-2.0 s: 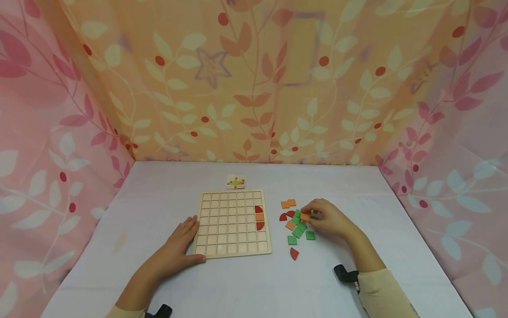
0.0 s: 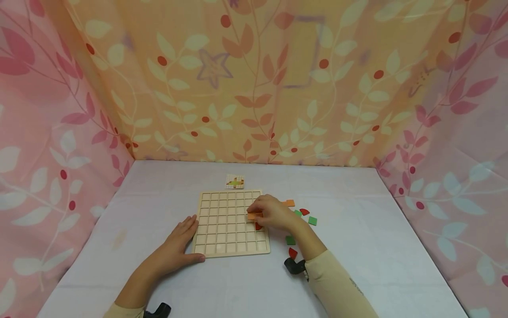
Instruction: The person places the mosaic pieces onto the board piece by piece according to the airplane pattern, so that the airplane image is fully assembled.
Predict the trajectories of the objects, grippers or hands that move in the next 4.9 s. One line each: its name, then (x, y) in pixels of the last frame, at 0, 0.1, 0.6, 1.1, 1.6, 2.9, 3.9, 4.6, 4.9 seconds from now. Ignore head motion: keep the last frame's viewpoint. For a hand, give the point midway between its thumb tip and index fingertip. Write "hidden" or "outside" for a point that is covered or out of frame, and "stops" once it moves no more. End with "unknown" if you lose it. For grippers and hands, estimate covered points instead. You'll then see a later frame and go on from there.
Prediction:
right hand: (249, 216) (248, 217) (247, 218) (247, 219) (252, 213) (287, 223) (284, 227) stops

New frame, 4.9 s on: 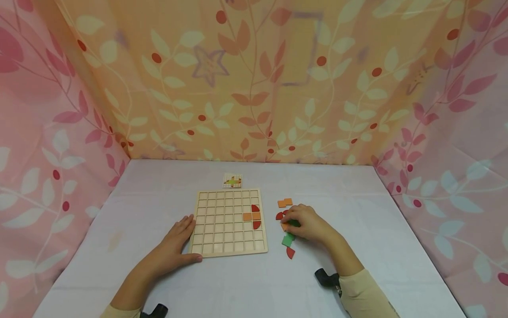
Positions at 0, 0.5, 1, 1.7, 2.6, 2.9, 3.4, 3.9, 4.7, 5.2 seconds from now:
orange square tile: (285, 226) (284, 225) (283, 226) (282, 223) (255, 222) (249, 223) stops
right hand: (282, 228) (281, 228) (280, 229) (279, 225) (252, 225) (245, 226) (244, 227) (244, 227) (242, 229) (244, 224)

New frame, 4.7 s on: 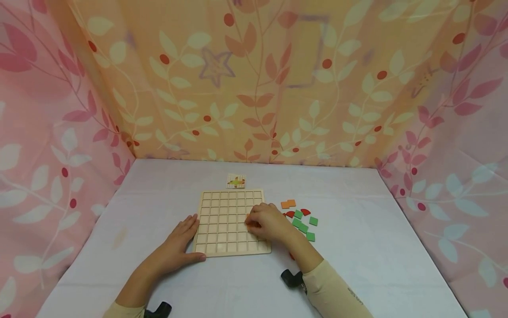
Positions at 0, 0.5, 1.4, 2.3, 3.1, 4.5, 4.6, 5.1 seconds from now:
green square tile: (314, 221) (314, 221) (314, 221) (314, 221) (314, 221) (304, 214) (299, 212) (279, 209)
right hand: (246, 229) (247, 224) (306, 207) (314, 213) (313, 222) (302, 216) (299, 215) (277, 212)

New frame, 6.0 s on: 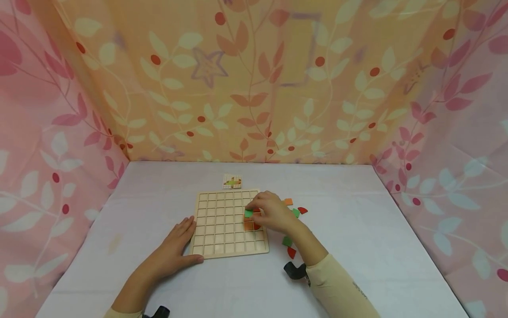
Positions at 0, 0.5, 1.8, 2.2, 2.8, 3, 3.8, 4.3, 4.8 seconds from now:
green square tile: (248, 214) (241, 216) stops
right hand: (248, 215) (238, 217) (235, 219) (235, 220) (247, 215) (258, 217) (299, 225) (306, 227) (308, 231)

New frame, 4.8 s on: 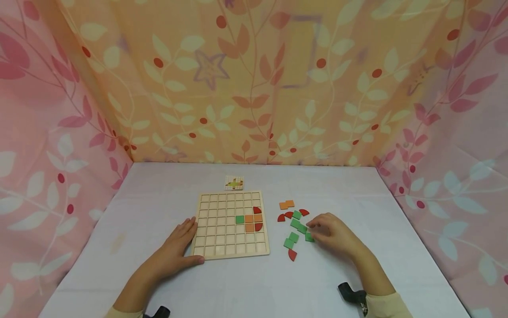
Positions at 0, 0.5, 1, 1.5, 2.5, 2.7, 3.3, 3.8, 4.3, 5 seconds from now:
green square tile: (310, 237) (310, 238) (310, 238) (308, 237) (281, 217) (273, 216) (250, 216) (240, 218) (240, 222) (240, 228)
right hand: (309, 233) (310, 239) (310, 240) (309, 239) (280, 220) (272, 218) (249, 217) (240, 221) (239, 224) (238, 229)

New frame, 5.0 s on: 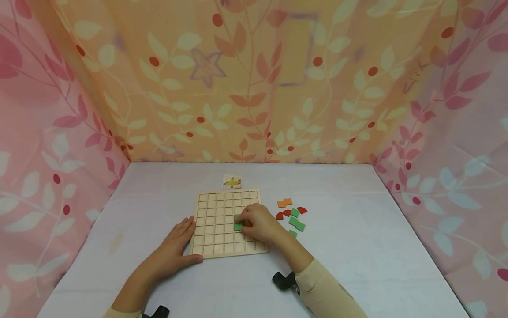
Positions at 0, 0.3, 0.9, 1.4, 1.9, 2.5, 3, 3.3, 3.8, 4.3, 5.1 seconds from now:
right hand: (236, 227) (236, 228) (236, 229) (243, 216) (274, 204) (299, 212) (302, 219) (303, 222) (300, 227) stops

